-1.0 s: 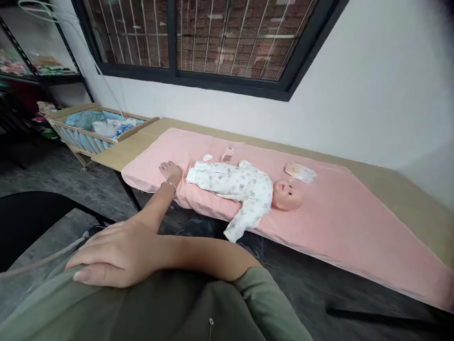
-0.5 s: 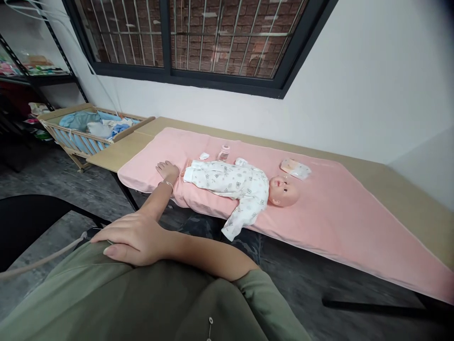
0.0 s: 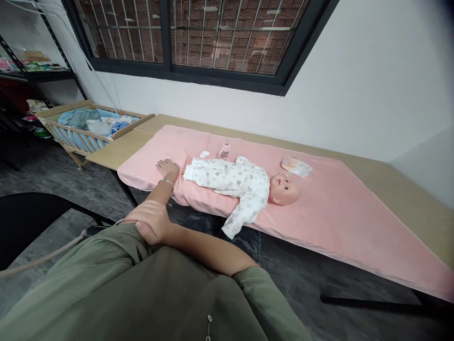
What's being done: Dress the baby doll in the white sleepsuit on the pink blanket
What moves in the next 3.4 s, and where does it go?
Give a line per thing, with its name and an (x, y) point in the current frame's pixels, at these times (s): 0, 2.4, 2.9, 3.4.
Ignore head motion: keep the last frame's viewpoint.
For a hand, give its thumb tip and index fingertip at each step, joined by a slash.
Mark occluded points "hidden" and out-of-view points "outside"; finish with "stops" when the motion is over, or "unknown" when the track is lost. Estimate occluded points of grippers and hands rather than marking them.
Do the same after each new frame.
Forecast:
right hand: (134, 227)/(124, 221) (142, 205)/(145, 208) stops

